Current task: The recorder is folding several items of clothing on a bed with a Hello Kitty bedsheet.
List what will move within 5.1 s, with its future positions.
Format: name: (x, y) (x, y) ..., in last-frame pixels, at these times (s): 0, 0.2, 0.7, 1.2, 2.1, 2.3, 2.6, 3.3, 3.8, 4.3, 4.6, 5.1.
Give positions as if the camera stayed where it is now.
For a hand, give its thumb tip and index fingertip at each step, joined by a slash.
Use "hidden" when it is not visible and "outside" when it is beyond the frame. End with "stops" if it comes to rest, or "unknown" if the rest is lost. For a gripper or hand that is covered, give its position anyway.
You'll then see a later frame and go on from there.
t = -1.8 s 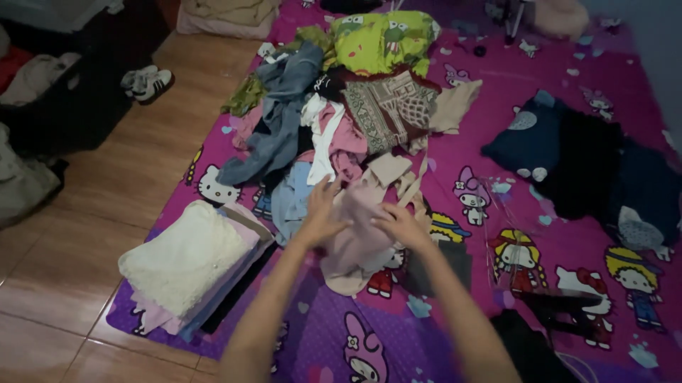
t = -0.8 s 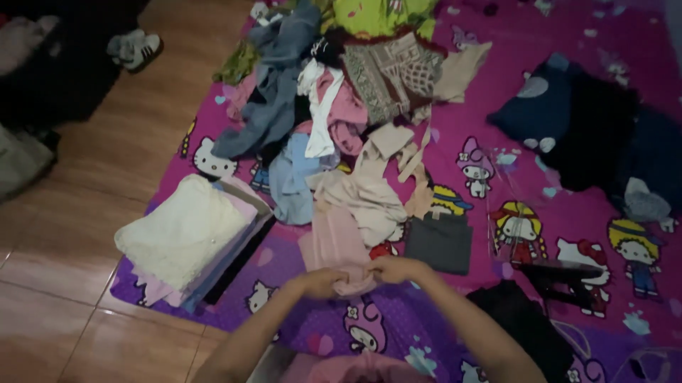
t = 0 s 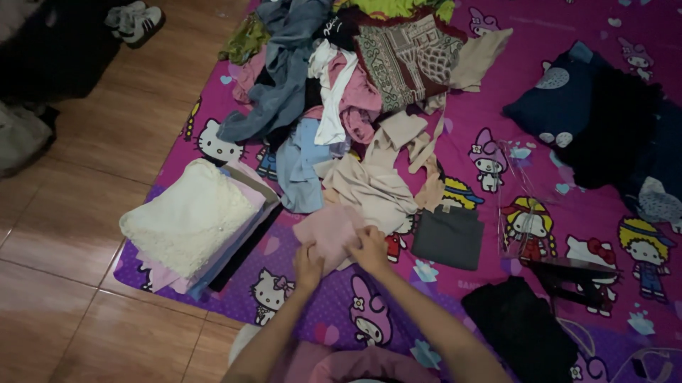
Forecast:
dusty pink cloth: (330, 234) (337, 239) (348, 233) (446, 226) (463, 250) stops
sheer beige scarf: (370, 191) (370, 191) (370, 191) (370, 191) (373, 192) (376, 202) (365, 207) (369, 209) (375, 217) (354, 198) (349, 195) (369, 245)
left hand: (324, 258)/(311, 242) (318, 252)/(304, 241) (329, 236)/(326, 230) (410, 228)/(402, 205) (363, 219)/(358, 212) (379, 249)/(383, 239) (349, 230)/(345, 221) (332, 189)/(325, 176) (335, 182)/(348, 176) (343, 160)/(360, 148) (318, 152)/(331, 143) (383, 223)/(377, 212)
right hand: (345, 247)/(355, 229) (361, 244)/(372, 237) (368, 239)/(373, 240) (454, 249)/(460, 240) (433, 232)/(438, 216) (401, 223)/(412, 210) (384, 205)/(380, 187) (434, 190)/(444, 163) (451, 181)/(455, 162) (353, 252)/(376, 190) (419, 188)/(408, 184) (418, 201)/(407, 199)

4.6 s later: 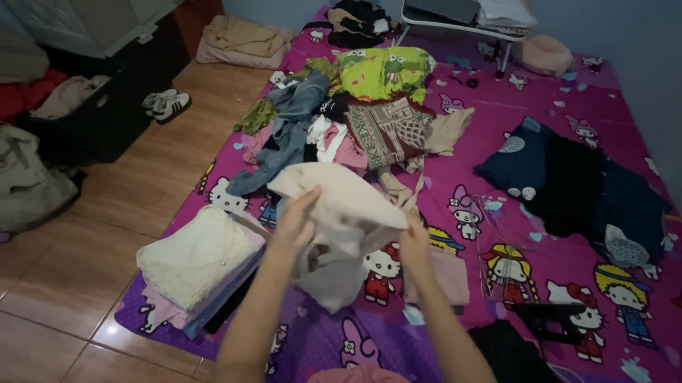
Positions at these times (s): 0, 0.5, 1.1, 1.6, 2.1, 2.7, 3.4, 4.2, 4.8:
sheer beige scarf: (341, 226) (357, 268) (356, 278) (357, 249) (343, 276) (348, 249) (355, 219) (352, 228) (330, 233)
left hand: (317, 190)/(327, 183) (368, 247)/(364, 238) (358, 250)/(354, 250) (281, 199)/(286, 196) (354, 243)/(363, 228) (315, 209)/(322, 195) (287, 165)/(287, 139) (339, 182)/(352, 178) (301, 182)/(309, 172)
right hand: (398, 224)/(391, 221) (398, 233)/(389, 232) (383, 253)/(373, 255) (458, 240)/(464, 233) (374, 243)/(370, 232) (429, 219)/(430, 214) (442, 222)/(445, 207) (367, 257)/(367, 238) (361, 256)/(362, 242)

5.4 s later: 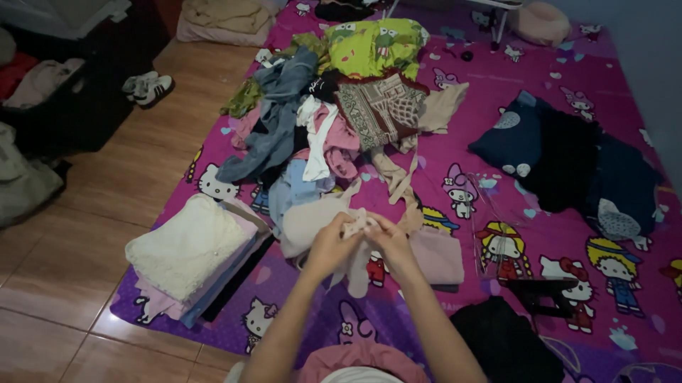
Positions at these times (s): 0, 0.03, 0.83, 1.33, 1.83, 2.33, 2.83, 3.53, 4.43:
sheer beige scarf: (325, 230) (325, 230) (334, 235) (346, 224) (334, 231) (331, 229) (334, 236) (349, 232) (349, 225)
left hand: (363, 235)/(352, 222) (360, 232)/(351, 222) (328, 215)/(323, 220) (328, 211)/(326, 216) (337, 212)/(334, 218) (342, 214)/(338, 219) (330, 214)/(328, 218) (251, 223)/(242, 222) (200, 201)/(213, 181)
right hand: (368, 228)/(363, 217) (367, 229)/(363, 214) (387, 243)/(388, 241) (432, 210)/(430, 208) (361, 247)/(359, 241) (351, 251)/(354, 241) (381, 241)/(377, 239) (470, 229)/(470, 222) (511, 210)/(509, 209)

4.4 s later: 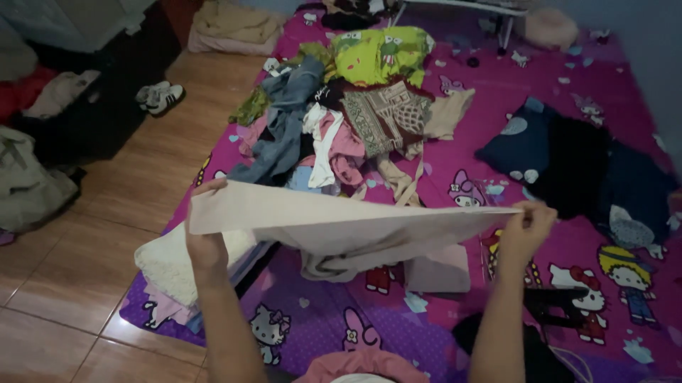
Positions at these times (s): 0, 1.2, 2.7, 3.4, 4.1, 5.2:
sheer beige scarf: (352, 226) (374, 161) (377, 195) (410, 189) (398, 176) (397, 220)
left hand: (206, 202)/(219, 183) (164, 165)/(157, 146) (364, 242)/(371, 232) (307, 176)/(306, 157) (237, 126)/(230, 115) (320, 207)/(321, 204)
right hand: (517, 211)/(514, 210) (613, 158)/(607, 160) (487, 208)/(473, 207) outside/(667, 201) (644, 162)/(632, 162) (577, 192)/(569, 187)

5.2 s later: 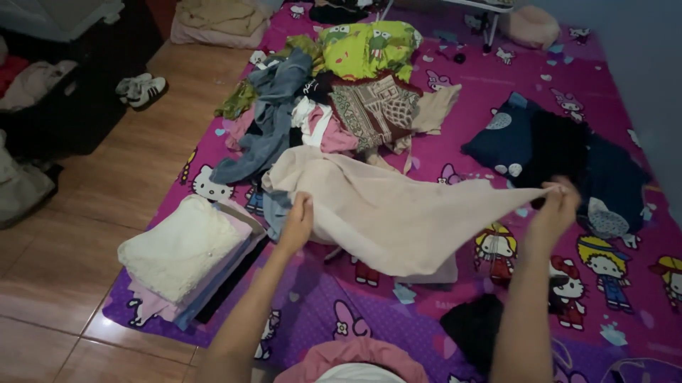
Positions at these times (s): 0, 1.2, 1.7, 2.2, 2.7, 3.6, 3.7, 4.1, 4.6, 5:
sheer beige scarf: (389, 216) (368, 208) (363, 220) (357, 229) (360, 213) (391, 251) (392, 249) (403, 247) (392, 254) (393, 253)
left hand: (313, 202)/(313, 200) (301, 235)/(301, 221) (317, 216)/(314, 198) (323, 224)/(326, 211) (290, 152)/(293, 149) (329, 246)/(323, 236) (329, 245)/(319, 231) (333, 245)/(334, 240) (341, 238)/(339, 229) (323, 229)/(327, 220)
right hand: (559, 190)/(551, 185) (585, 197)/(575, 193) (445, 212)/(467, 194) (400, 218)/(388, 210) (440, 190)/(434, 178) (389, 259)/(389, 256) (372, 244)/(371, 235) (354, 236)/(358, 227) (377, 230)/(368, 221) (406, 209)/(405, 207)

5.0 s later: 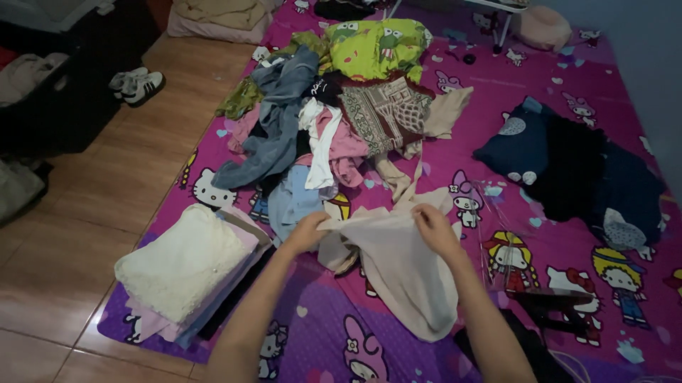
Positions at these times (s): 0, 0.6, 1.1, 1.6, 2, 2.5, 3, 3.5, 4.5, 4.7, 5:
sheer beige scarf: (401, 261) (393, 260) (397, 256) (392, 266) (394, 261) (394, 256) (389, 258) (390, 261) (379, 268) (381, 270) (393, 279)
left hand: (328, 234)/(331, 224) (375, 270)/(373, 257) (346, 270)/(351, 264) (362, 274)/(370, 276) (358, 250)/(355, 259) (344, 285)/(354, 279) (330, 253)/(335, 263) (318, 224)/(320, 222) (312, 209)/(315, 211) (317, 215)/(325, 212) (375, 249)/(377, 235)
right hand: (415, 216)/(414, 213) (379, 276)/(378, 251) (462, 242)/(453, 239) (374, 292)/(366, 291) (362, 320)/(366, 323) (370, 271)/(355, 243) (346, 281)/(342, 280) (363, 300)/(359, 305) (407, 228)/(401, 220) (403, 225)/(390, 224) (384, 244)/(375, 237)

